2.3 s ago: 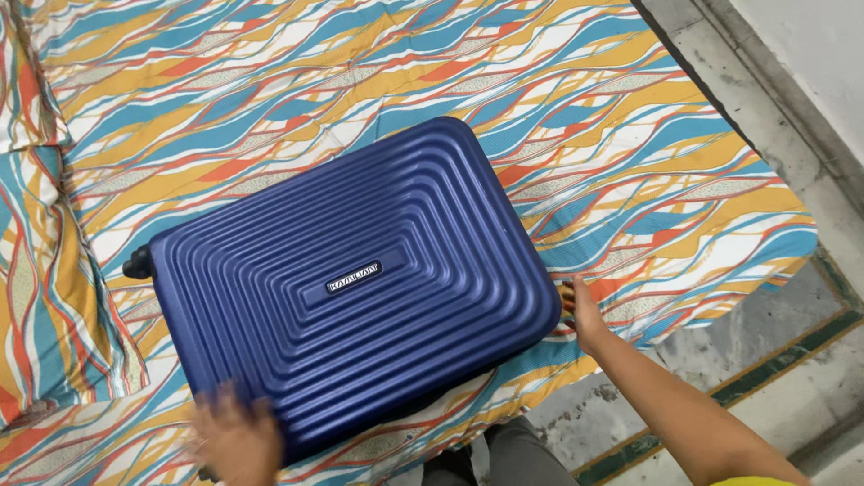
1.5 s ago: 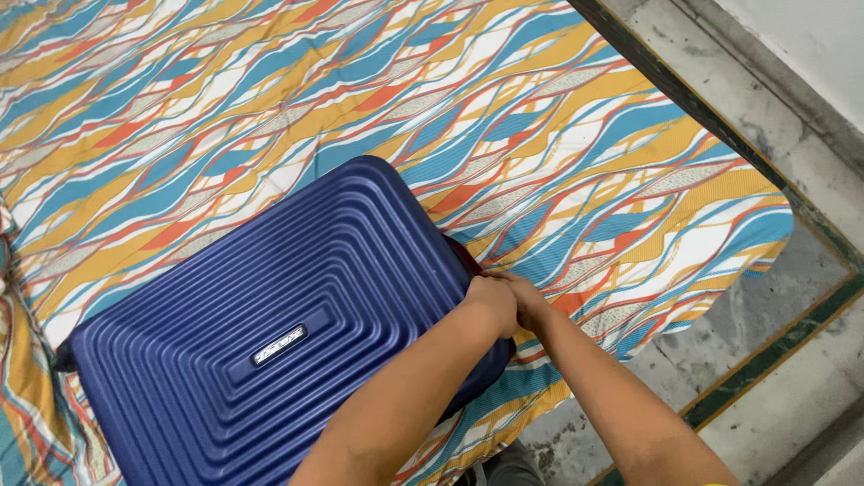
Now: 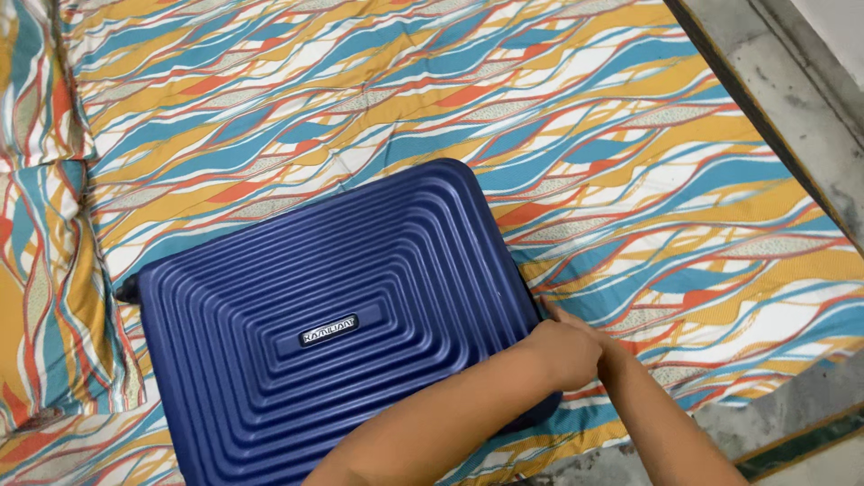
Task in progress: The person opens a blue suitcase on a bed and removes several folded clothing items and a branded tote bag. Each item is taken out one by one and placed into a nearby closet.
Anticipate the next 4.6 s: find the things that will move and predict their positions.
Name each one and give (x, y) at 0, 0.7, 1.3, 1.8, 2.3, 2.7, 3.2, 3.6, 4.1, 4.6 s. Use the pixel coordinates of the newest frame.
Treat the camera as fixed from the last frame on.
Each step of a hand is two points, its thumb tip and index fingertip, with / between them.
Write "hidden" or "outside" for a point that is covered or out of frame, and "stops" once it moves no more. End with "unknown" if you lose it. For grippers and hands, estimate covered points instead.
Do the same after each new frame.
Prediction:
blue hard-shell suitcase: (337, 335) (379, 304) (388, 292) (323, 308) (308, 325) (257, 336) (244, 342) (233, 326) (312, 327) (273, 340)
left hand: (586, 367)/(584, 363) (228, 327)/(195, 332) (236, 334)/(240, 333) (228, 334)/(227, 317) (243, 306)/(245, 297) (231, 402)/(234, 395) (259, 370)/(280, 358) (208, 358)/(236, 339) (176, 400)/(182, 385) (266, 299)/(231, 254)
right hand: (537, 327)/(554, 322) (454, 240)/(472, 191) (432, 243)/(440, 203) (220, 484)/(186, 457) outside/(183, 479) outside outside outside outside (286, 367)/(267, 358)

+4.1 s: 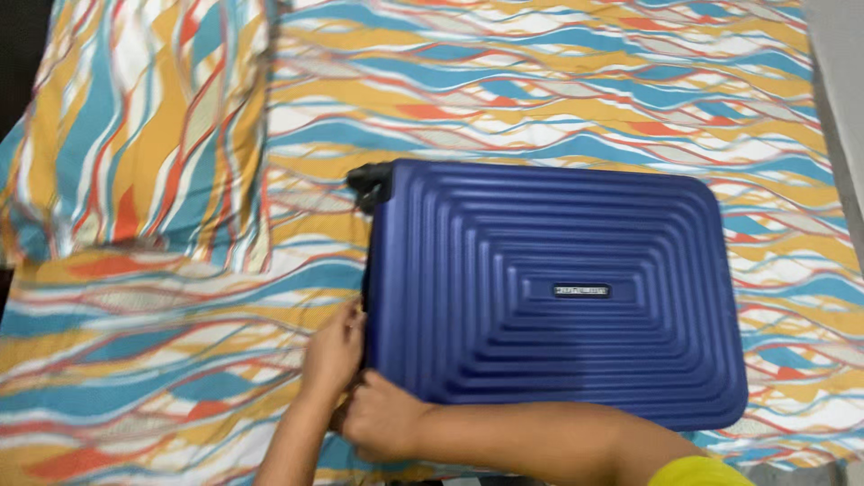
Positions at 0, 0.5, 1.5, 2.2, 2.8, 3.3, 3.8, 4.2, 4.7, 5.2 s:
blue hard-shell suitcase: (556, 290) (582, 294) (564, 278) (565, 277) (558, 272) (540, 271) (536, 276) (553, 265) (513, 228) (491, 215)
left hand: (360, 317)/(355, 302) (575, 251)/(565, 196) (609, 270)/(612, 217) (589, 266)/(592, 216) (602, 245)/(598, 194) (562, 288)/(565, 244) (270, 326)/(266, 306) (352, 410)/(360, 394) (368, 367)/(364, 364) (324, 326)/(329, 321)
right hand: (359, 445)/(344, 428) (578, 322)/(570, 309) (616, 180)/(599, 188) (656, 241)/(647, 233) (686, 408)/(679, 385) (572, 450)/(572, 426) (345, 442)/(352, 442) (347, 445)/(358, 416) (310, 360)/(340, 331) (301, 360)/(328, 332)

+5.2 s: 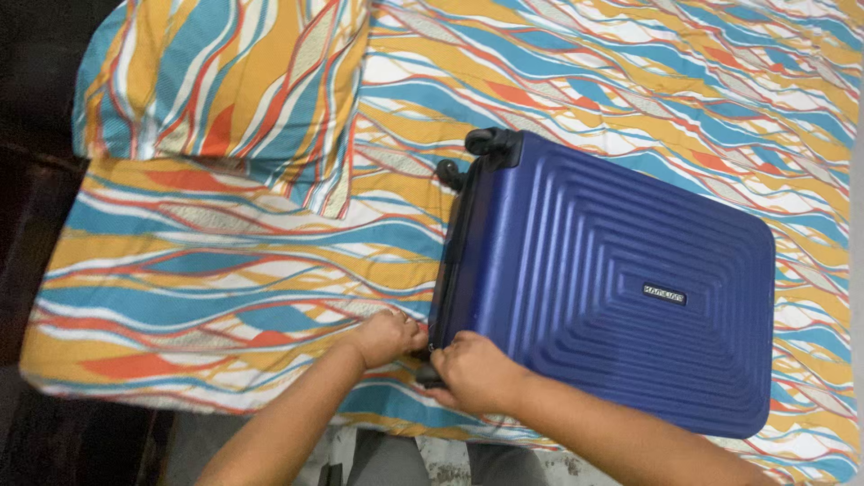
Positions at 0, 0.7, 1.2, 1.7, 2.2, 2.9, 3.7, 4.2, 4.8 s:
blue hard-shell suitcase: (614, 283) (610, 341) (620, 335) (628, 345) (610, 352) (613, 333) (601, 300) (607, 278) (675, 321)
left hand: (410, 343)/(414, 338) (435, 179)/(429, 177) (410, 185)/(410, 182) (442, 179)/(466, 136) (565, 248)/(561, 212) (562, 234)/(567, 196) (549, 226)/(525, 192) (531, 172)/(472, 185) (473, 177)/(431, 210)
right hand: (426, 397)/(450, 372) (402, 419)/(407, 416) (401, 433)/(406, 427) (617, 304)/(620, 279) (656, 313)/(680, 287) (652, 309)/(679, 284) (720, 266)/(693, 266) (694, 260)/(676, 270) outside

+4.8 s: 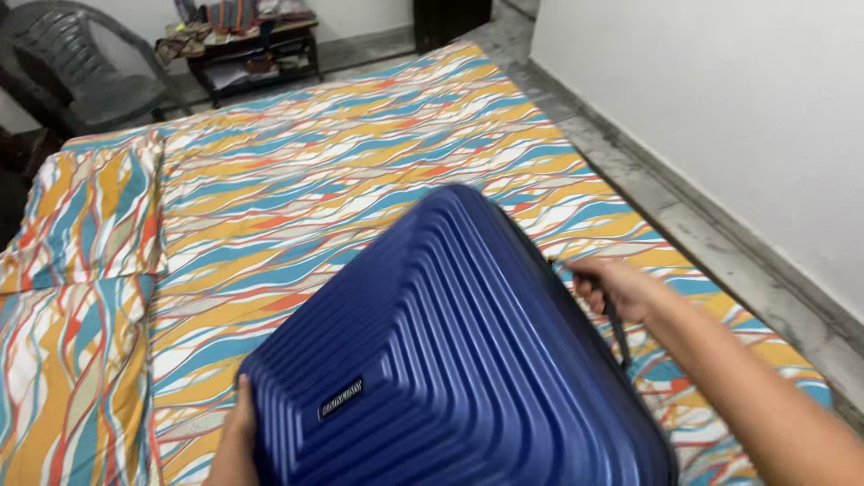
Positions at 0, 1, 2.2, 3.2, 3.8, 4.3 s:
blue hard-shell suitcase: (439, 378) (403, 450) outside outside outside hidden
left hand: (243, 375)/(247, 416) outside/(311, 480) (377, 372)/(381, 336) outside outside unknown
right hand: (568, 262)/(581, 279) (309, 313)/(349, 308) (379, 389)/(395, 358) outside unknown

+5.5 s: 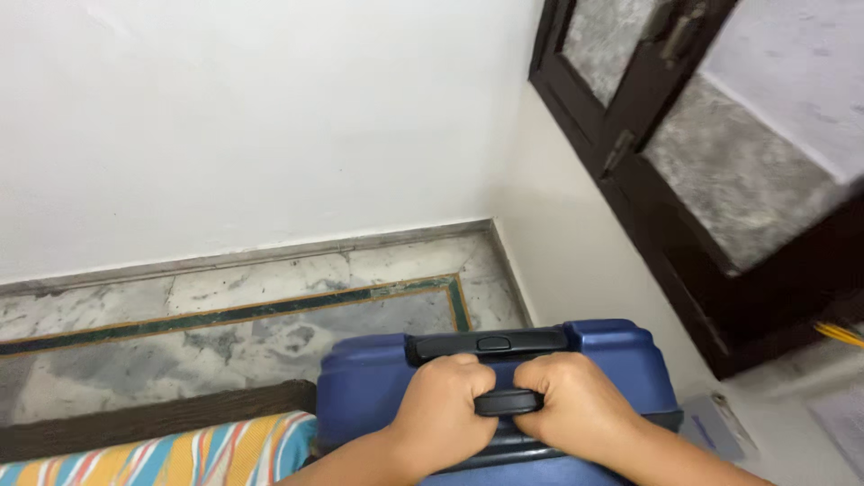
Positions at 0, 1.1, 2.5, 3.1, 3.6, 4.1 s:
blue hard-shell suitcase: (497, 418) (467, 227) (465, 197) (465, 200) (458, 179) (476, 203)
left hand: (488, 408)/(479, 407) (450, 239)/(450, 236) (451, 192)/(439, 174) (451, 195)/(436, 178) (442, 178)/(425, 161) (403, 225)/(389, 207)
right hand: (521, 410)/(529, 401) (468, 229)/(472, 227) (479, 192)/(495, 168) (478, 181)/(495, 170) (466, 161)/(482, 150) (481, 221)/(496, 190)

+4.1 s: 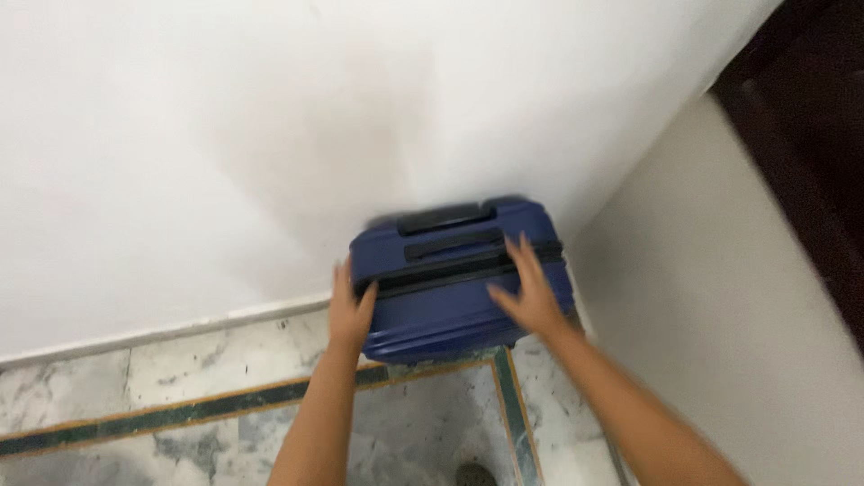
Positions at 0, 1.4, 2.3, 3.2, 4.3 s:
blue hard-shell suitcase: (459, 283) (459, 283) (459, 283) (459, 283) (641, 387)
left hand: (373, 291)/(349, 262) (404, 356)/(400, 338) (455, 465)/(451, 453) (412, 382)/(416, 363) (569, 372)/(556, 332)
right hand: (490, 293)/(510, 242) (640, 353)/(616, 340) (683, 425)/(663, 420) (636, 374)/(626, 363) (671, 350)/(655, 334)

